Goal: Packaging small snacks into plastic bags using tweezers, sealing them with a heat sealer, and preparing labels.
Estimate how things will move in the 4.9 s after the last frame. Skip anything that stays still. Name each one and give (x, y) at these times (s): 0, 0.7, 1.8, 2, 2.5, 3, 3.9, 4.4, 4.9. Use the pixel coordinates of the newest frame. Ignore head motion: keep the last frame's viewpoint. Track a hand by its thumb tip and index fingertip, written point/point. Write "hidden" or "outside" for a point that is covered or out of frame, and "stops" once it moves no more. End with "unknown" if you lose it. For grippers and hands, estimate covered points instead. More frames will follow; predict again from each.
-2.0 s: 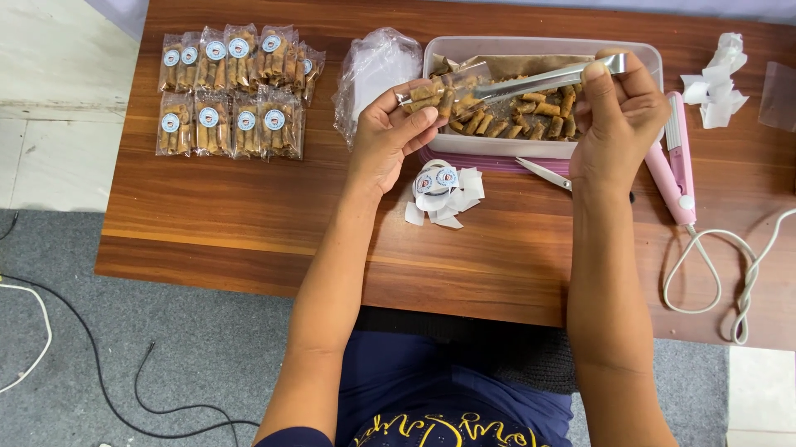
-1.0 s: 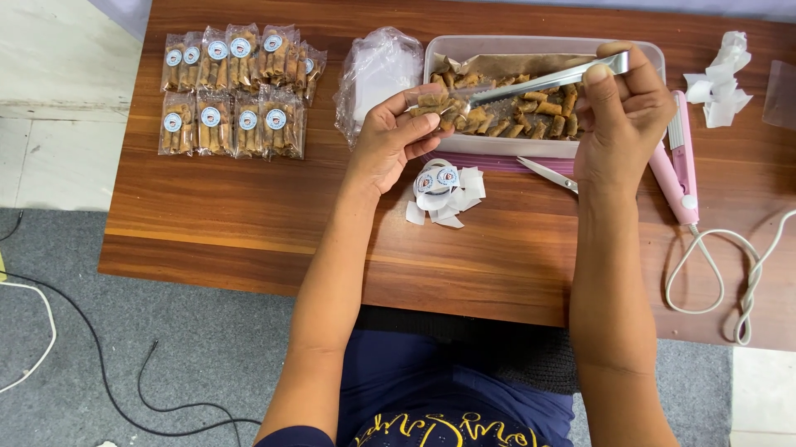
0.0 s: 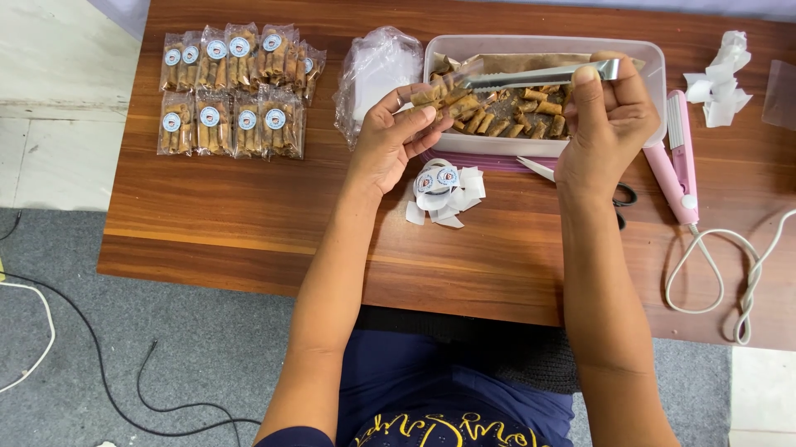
metal tongs: (537, 77) (538, 75) (520, 80) (527, 77) (553, 73) (537, 77) (604, 71) (590, 74) (559, 76)
left hand: (433, 115)/(428, 92) (426, 107)/(428, 84) (427, 111)/(434, 90) (426, 111)/(433, 88) (426, 112)/(433, 85) (430, 117)/(435, 95) (423, 105)/(427, 91) stops
right hand: (584, 68)/(588, 67) (587, 67)/(585, 73) (566, 73)/(567, 79) (575, 69)/(576, 73) (602, 63)/(599, 71) (583, 69)/(583, 69) (639, 52)/(647, 53) (610, 64)/(617, 73) (574, 68)/(582, 65)

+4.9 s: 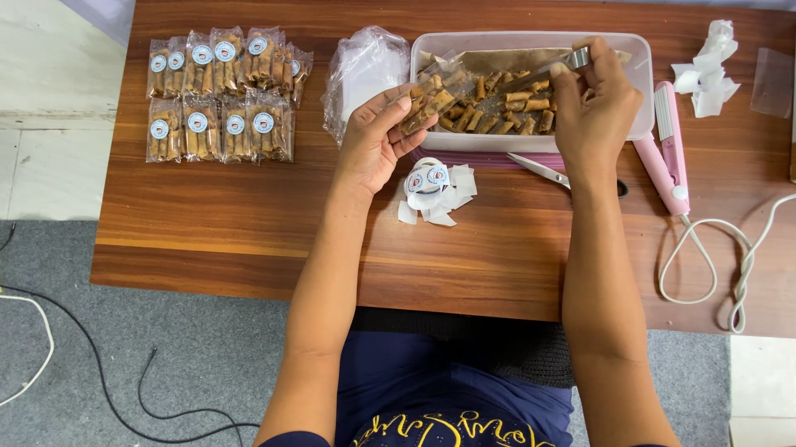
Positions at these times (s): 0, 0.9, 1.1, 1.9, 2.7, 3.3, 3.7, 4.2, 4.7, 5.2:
metal tongs: (545, 71) (536, 67) (532, 67) (547, 54) (562, 61) (555, 52) (545, 58) (558, 49) (556, 57) (552, 64)
small fried snack roll: hidden hidden hidden hidden (487, 85) (472, 64) (461, 70) (460, 67) (457, 77) (454, 81)
right hand: (559, 63)/(567, 60) (552, 60)/(560, 59) (547, 61)/(553, 58) (564, 38)/(575, 52) (602, 38)/(605, 42) (602, 35)/(606, 38) (593, 44)/(594, 51) (611, 41)/(614, 34) (602, 54)/(615, 31) (598, 58)/(612, 35)

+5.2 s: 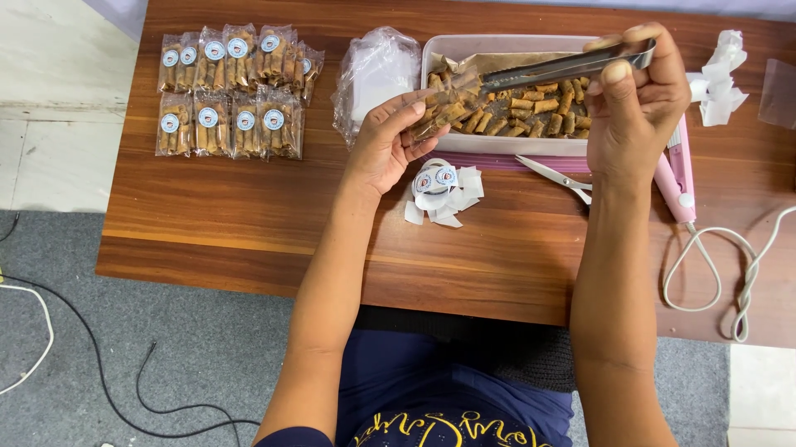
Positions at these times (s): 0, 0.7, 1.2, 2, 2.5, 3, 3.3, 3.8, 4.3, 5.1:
metal tongs: (566, 67) (568, 73) (569, 75) (571, 74) (570, 76) (566, 78) (567, 81) (573, 81) (572, 77) (565, 84)
small clear bag of snack rolls: (448, 101) (452, 106) (454, 110) (455, 111) (453, 111) (453, 114) stops
right hand: (613, 62)/(626, 40) (613, 60)/(622, 47) (616, 64)/(625, 51) (619, 63)/(628, 50) (618, 65)/(625, 54) (613, 69)/(620, 56) (613, 73)/(623, 59) (619, 75)/(630, 55) (622, 72)/(629, 56) (607, 76)/(615, 62)

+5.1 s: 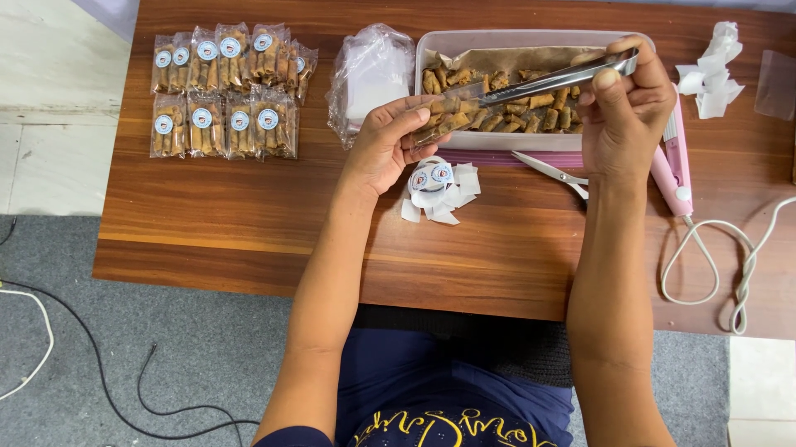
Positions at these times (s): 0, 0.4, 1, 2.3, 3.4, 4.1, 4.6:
metal tongs: (560, 78) (557, 78) (555, 81) (535, 83) (591, 65) (514, 95) (502, 96)
small clear bag of snack rolls: (449, 114) (452, 115) (448, 115) (446, 115) (440, 108) (432, 110) (434, 107)
right hand: (602, 69)/(610, 55) (601, 61)/(607, 54) (599, 61)/(606, 53) (576, 67)/(581, 53) (634, 54)/(646, 45) (521, 115)/(534, 96) (501, 120)/(521, 106)

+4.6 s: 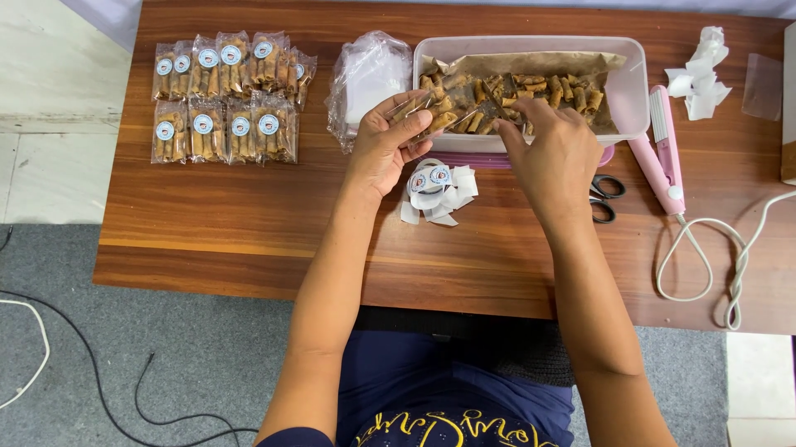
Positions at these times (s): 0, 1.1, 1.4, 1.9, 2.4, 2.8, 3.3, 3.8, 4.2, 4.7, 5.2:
metal tongs: (498, 101) (527, 112) stops
small clear bag of snack rolls: (432, 112) (506, 162) (546, 183) (546, 196) (536, 198) (537, 201) (534, 201) (535, 198) (531, 192) (524, 187) (521, 185)
pink heat sealer: (658, 158) (658, 158) (658, 158) (658, 158) (666, 152) (660, 151) (663, 150) (724, 121) (649, 158) (607, 182) (603, 181)
left hand: (430, 115)/(425, 94) (506, 171)/(506, 146) (548, 188)/(550, 166) (547, 200)/(547, 187) (537, 203)/(538, 191) (537, 205)/(538, 194) (531, 211)/(536, 192) (531, 209)/(537, 190) (524, 206)/(530, 186) (522, 201)/(526, 179) (522, 199)/(525, 176)
right hand: (498, 124)/(516, 110) (526, 154)/(532, 142) (571, 163)/(571, 158) (629, 152)/(620, 161) (656, 179)/(676, 154) (651, 177)/(662, 163) (645, 175)/(677, 182) (706, 166)/(741, 153) (666, 199)/(688, 166) (637, 206)/(655, 178) (631, 203)/(654, 175)

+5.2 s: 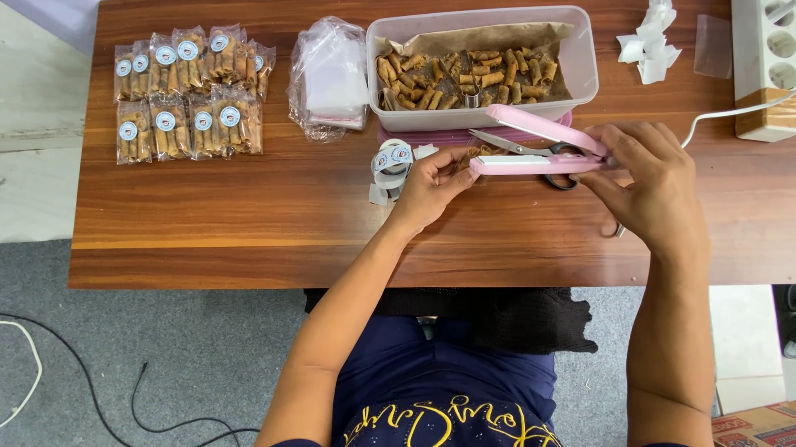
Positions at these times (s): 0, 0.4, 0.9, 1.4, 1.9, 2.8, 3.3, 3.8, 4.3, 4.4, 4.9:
small clear bag of snack rolls: (475, 159) (478, 161) (478, 161) (480, 161) (479, 162) (483, 175) stops
pink heat sealer: (547, 147) (570, 125) (577, 123) (574, 122) (576, 124) (541, 156) (534, 154) stops
right hand: (575, 165)/(592, 135) (585, 161)/(580, 133) (581, 164)/(590, 137) (575, 162)/(583, 134) (588, 173)/(597, 119) (575, 194)/(570, 141) (573, 192)/(567, 142) (577, 190)/(569, 144) (574, 181)/(564, 144) (573, 181)/(564, 143) (568, 185)/(557, 147)

